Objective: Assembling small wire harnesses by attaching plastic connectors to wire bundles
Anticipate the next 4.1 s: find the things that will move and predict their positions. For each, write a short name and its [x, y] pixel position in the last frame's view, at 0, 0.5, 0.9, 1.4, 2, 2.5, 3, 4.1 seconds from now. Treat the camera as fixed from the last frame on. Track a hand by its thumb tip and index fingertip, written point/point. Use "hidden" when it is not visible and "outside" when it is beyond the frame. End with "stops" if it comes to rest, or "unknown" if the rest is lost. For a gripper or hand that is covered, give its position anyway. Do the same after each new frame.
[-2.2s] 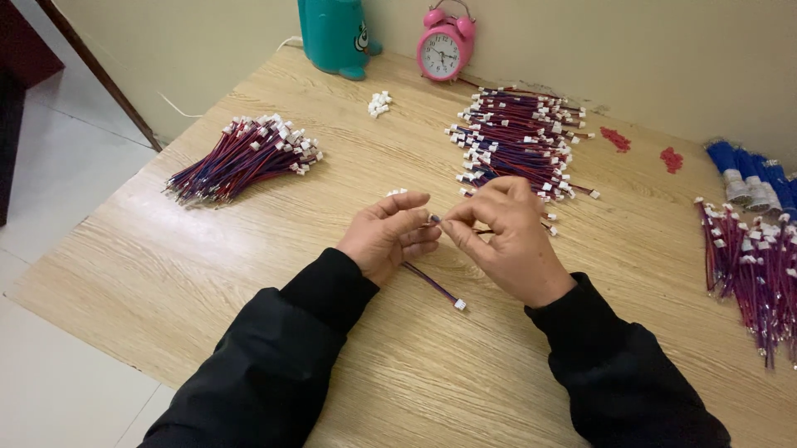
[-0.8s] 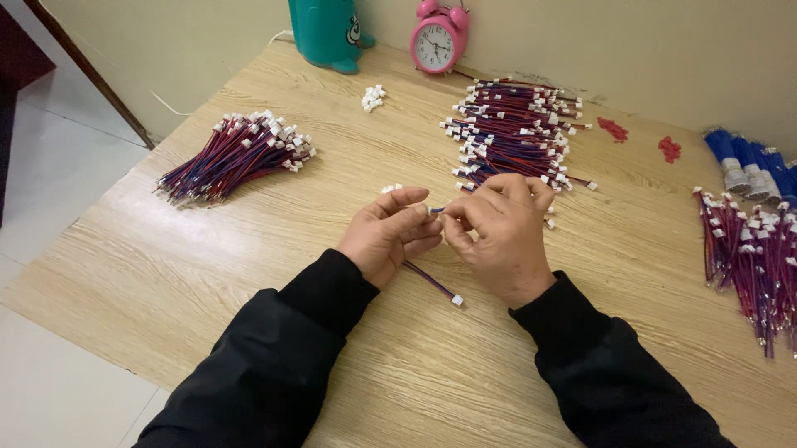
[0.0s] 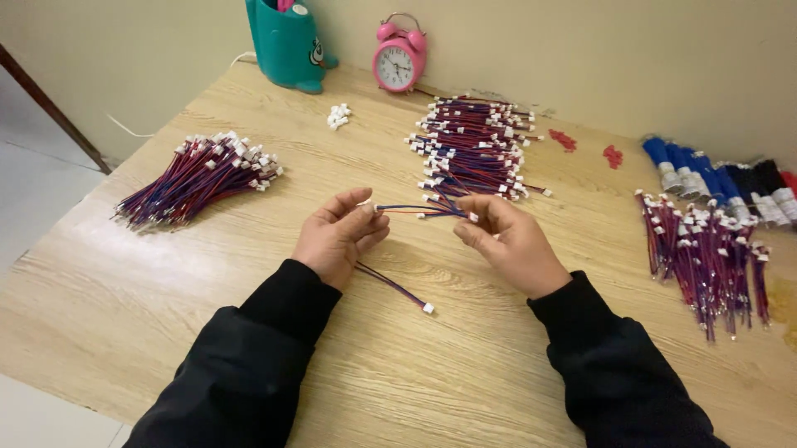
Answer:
red and blue wire pair with white connectors: [423, 209] [427, 214] [458, 212] [455, 210] hidden hidden hidden hidden
red and blue wire pair with white connectors: [387, 281] [387, 281] [387, 281] [407, 291] [422, 259] [417, 242] [392, 255] [432, 234]
left hand: [371, 210]/[369, 194] [372, 211]/[366, 193] [394, 245]/[392, 214] [407, 289]/[399, 279] [418, 258]/[421, 251] [417, 246]/[419, 239] [421, 251]/[427, 248] [388, 226]/[391, 224]
right hand: [459, 230]/[460, 200] [469, 229]/[467, 211] [480, 229]/[478, 213] [441, 266]/[443, 250] [434, 258]/[430, 247] [440, 242]/[434, 229] [439, 246]/[432, 235] [416, 233]/[414, 232]

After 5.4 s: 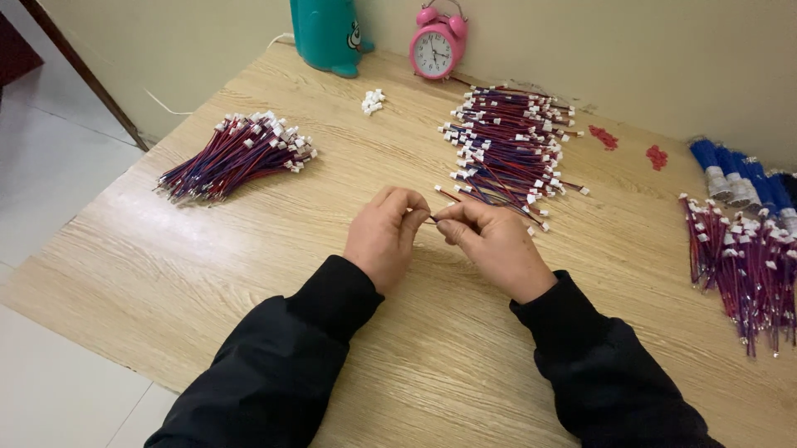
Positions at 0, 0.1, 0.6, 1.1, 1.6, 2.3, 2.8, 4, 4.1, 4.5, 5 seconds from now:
small white plastic connector: hidden hidden hidden hidden [404, 208] [424, 221] [427, 223] [434, 222] [431, 216] [422, 211] [423, 214]
left hand: [425, 210]/[423, 210] [425, 211]/[424, 212] [362, 193]/[361, 183] [393, 211]/[403, 205] [402, 220]/[398, 212] [418, 219]/[423, 211] [422, 221]/[426, 214] [430, 220]/[434, 212] [426, 214]/[430, 207] [418, 209]/[423, 204] [419, 212]/[422, 207]
right hand: [439, 222]/[435, 217] [439, 222]/[436, 223] [443, 228]/[440, 228] [444, 230]/[441, 231] [442, 232]/[439, 232] [447, 234]/[443, 234] [447, 233]/[445, 234] [447, 223]/[443, 224] [447, 220]/[443, 216] [438, 225]/[437, 224] [446, 219]/[448, 218]

